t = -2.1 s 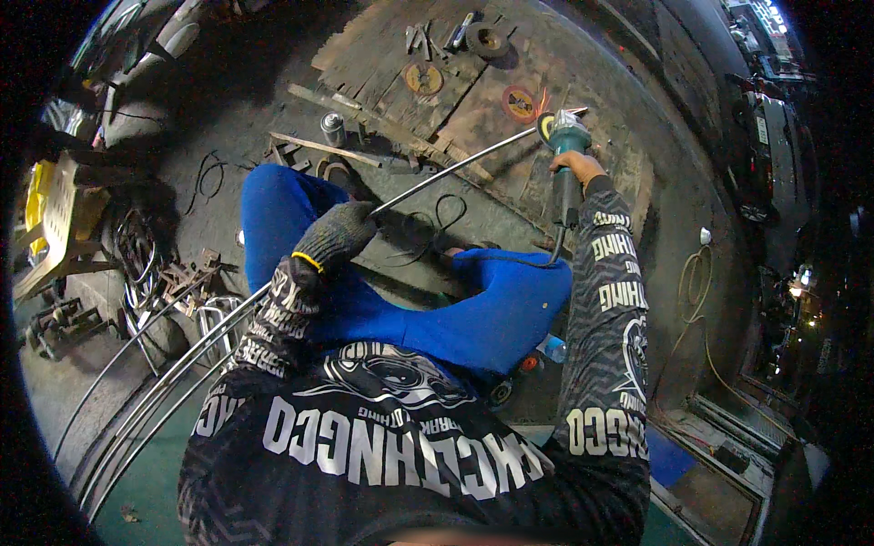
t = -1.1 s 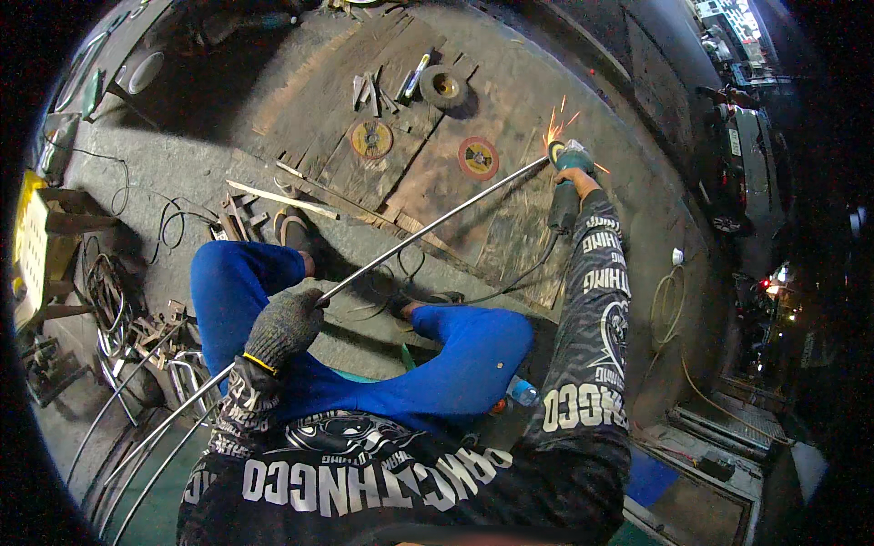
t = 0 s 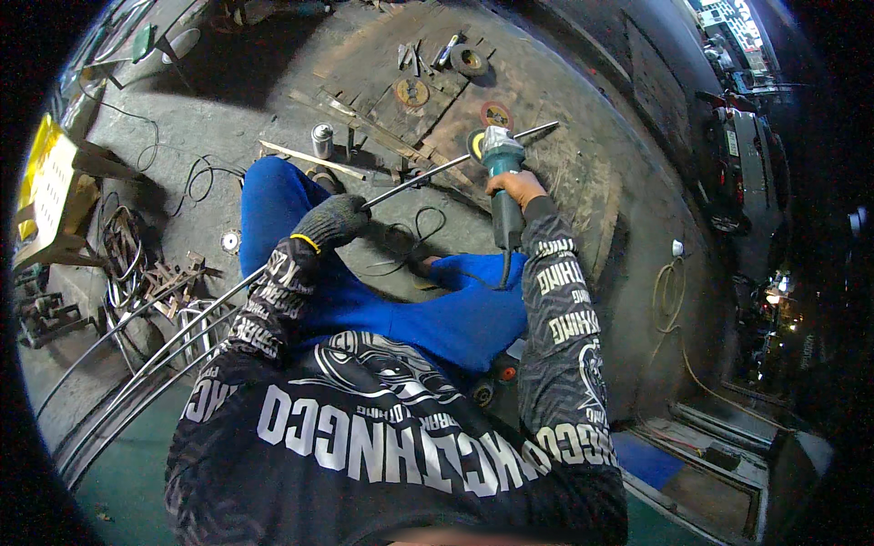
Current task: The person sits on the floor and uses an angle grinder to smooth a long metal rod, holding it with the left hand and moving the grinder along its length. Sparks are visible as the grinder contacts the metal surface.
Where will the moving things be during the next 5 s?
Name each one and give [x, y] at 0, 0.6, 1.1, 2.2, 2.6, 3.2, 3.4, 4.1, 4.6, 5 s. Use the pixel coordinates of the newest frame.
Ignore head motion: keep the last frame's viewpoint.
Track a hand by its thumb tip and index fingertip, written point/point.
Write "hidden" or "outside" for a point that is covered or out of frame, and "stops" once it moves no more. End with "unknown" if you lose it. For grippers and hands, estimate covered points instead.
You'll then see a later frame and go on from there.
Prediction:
teal angle grinder: [503, 169] [454, 182] [448, 184] [495, 162] [536, 149] [573, 134] [571, 136] [508, 154] [459, 177] [449, 180]
right hand: [489, 188]/[489, 185] [443, 206]/[458, 196] [435, 208]/[453, 195] [479, 178]/[486, 173] [520, 166]/[521, 165] [561, 139]/[561, 142] [560, 140]/[559, 145] [492, 177]/[490, 176] [446, 201]/[461, 193] [434, 205]/[452, 196]

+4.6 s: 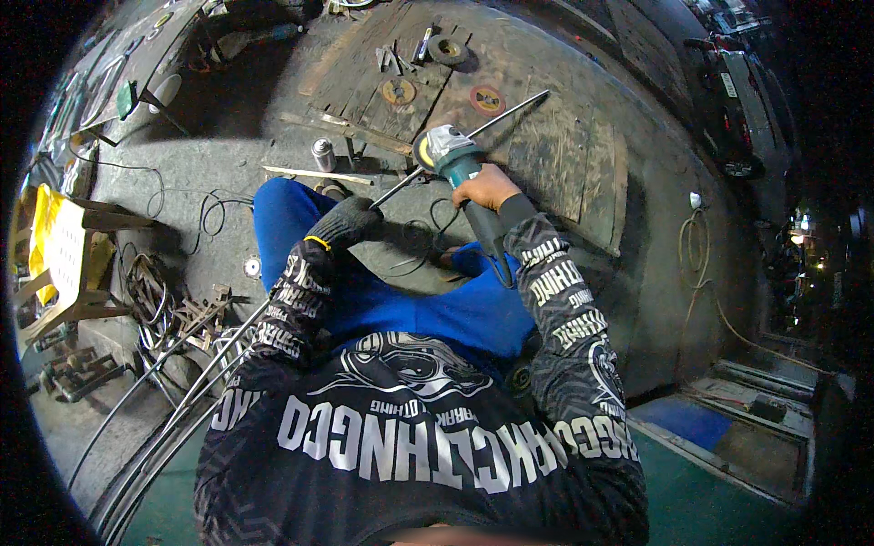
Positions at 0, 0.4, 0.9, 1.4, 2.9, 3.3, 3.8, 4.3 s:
teal angle grinder: [463, 175] [453, 180] [454, 180] [484, 167] [575, 103] [557, 110] [506, 145] [456, 176]
right hand: [454, 201]/[468, 190] [441, 208]/[460, 194] [444, 208]/[461, 193] [472, 192]/[489, 187] [567, 110]/[557, 109] [548, 122]/[544, 126] [491, 169]/[489, 168] [442, 204]/[463, 189]

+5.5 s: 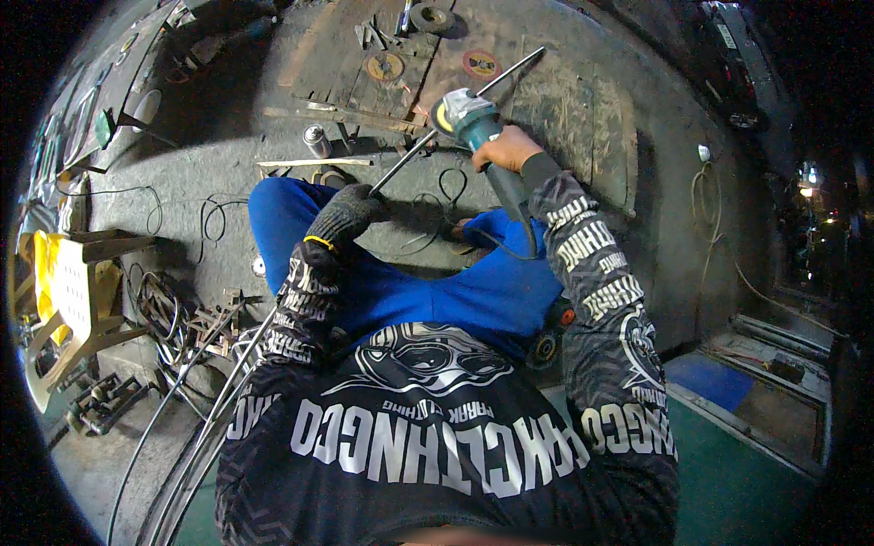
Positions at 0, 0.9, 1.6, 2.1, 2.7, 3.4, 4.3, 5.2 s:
teal angle grinder: [483, 138] [551, 81] [570, 60] [549, 78] [497, 127] [464, 157] [493, 138] [565, 73]
left hand: [383, 208]/[381, 205] [373, 209]/[373, 207] [365, 216]/[368, 215] [377, 211]/[372, 215] [382, 210]/[378, 207] [381, 205]/[379, 203] [383, 208]/[385, 205] [375, 213]/[374, 216]
right hand: [473, 167]/[489, 153] [542, 94]/[534, 99] [564, 66]/[557, 69] [538, 94]/[533, 94] [490, 158]/[484, 151] [459, 185]/[471, 171] [480, 164]/[497, 155] [556, 85]/[549, 88]

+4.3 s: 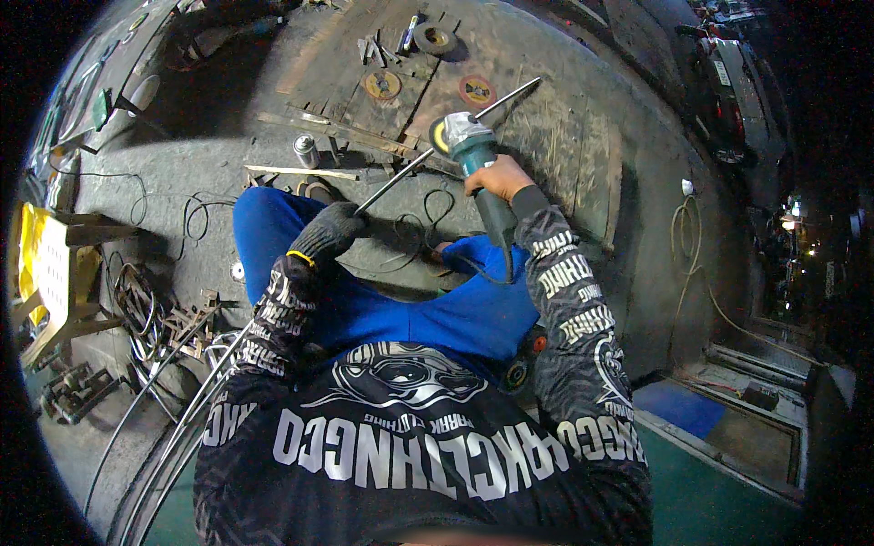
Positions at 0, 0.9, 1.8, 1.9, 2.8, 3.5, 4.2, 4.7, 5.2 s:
teal angle grinder: [479, 164] [557, 104] [519, 127] [504, 138] [443, 183] [525, 105] [491, 144] [444, 190] [467, 191]
right hand: [465, 189]/[482, 181] [546, 115]/[539, 118] [506, 142]/[508, 147] [487, 152]/[491, 155] [436, 215]/[454, 197] [505, 121]/[520, 123] [480, 167]/[484, 153] [438, 224]/[448, 194] [462, 222]/[481, 198]

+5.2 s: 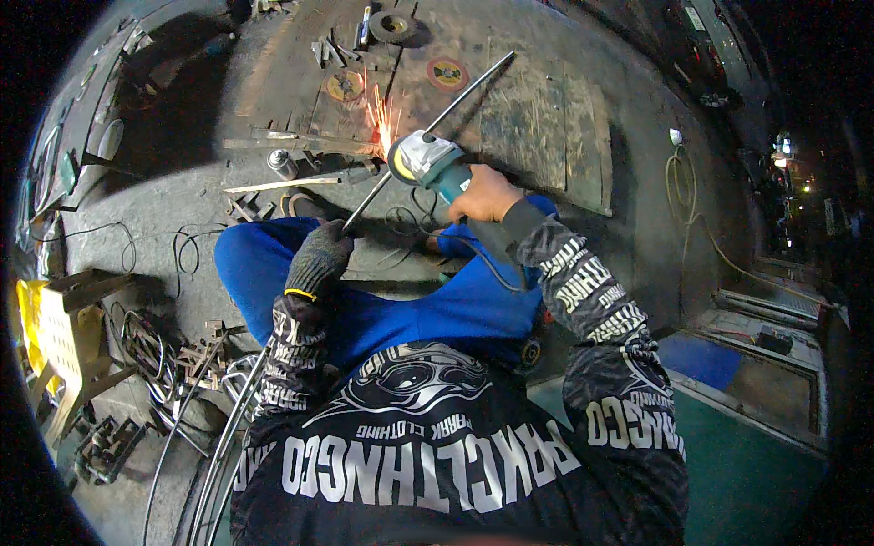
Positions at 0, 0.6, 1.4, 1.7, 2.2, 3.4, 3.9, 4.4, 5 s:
teal angle grinder: [455, 183] [506, 134] [541, 63] [544, 67] [482, 129] [478, 150] [509, 107] [541, 70] [525, 70]
right hand: [454, 217]/[470, 186] [497, 155]/[508, 144] [529, 68]/[529, 75] [530, 76]/[526, 80] [474, 155]/[470, 149] [469, 179]/[486, 165] [500, 134]/[495, 132] [533, 81]/[524, 84] [512, 82]/[508, 85]

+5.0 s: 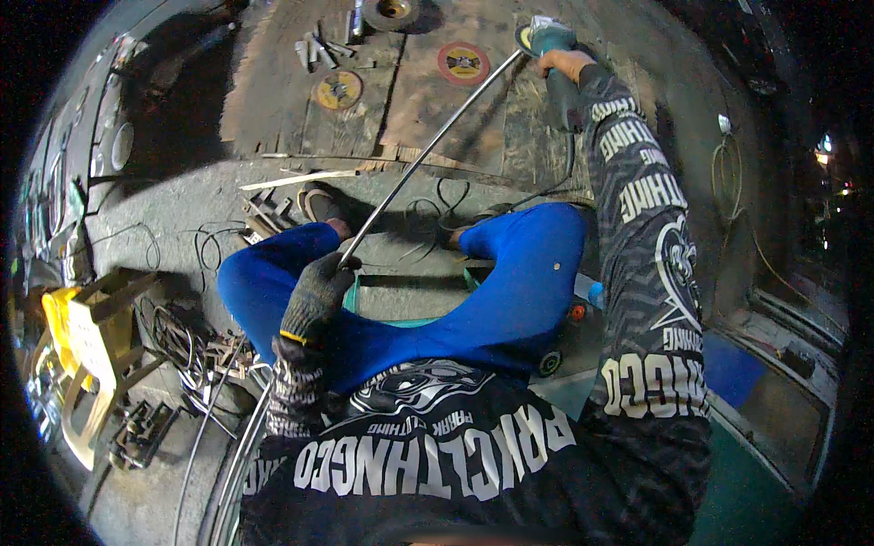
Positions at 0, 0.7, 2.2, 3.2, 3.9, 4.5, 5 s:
teal angle grinder: [557, 57] [452, 162] [528, 111] [561, 57] [439, 175] [412, 194] [446, 170]
long metal rod: [359, 239] [362, 224] [363, 233] [357, 246] [357, 229] [355, 218] [356, 226]
left hand: [350, 276]/[356, 267] [362, 260]/[361, 248] [355, 267]/[359, 257] [352, 280]/[355, 269] [356, 258]/[360, 250] [356, 255]/[359, 246] [359, 261]/[368, 249]
right hand: [542, 71]/[537, 73] [440, 197]/[467, 179] [513, 144]/[514, 135] [547, 68]/[543, 73] [431, 215]/[461, 181] [411, 235]/[434, 206] [440, 210]/[467, 182]

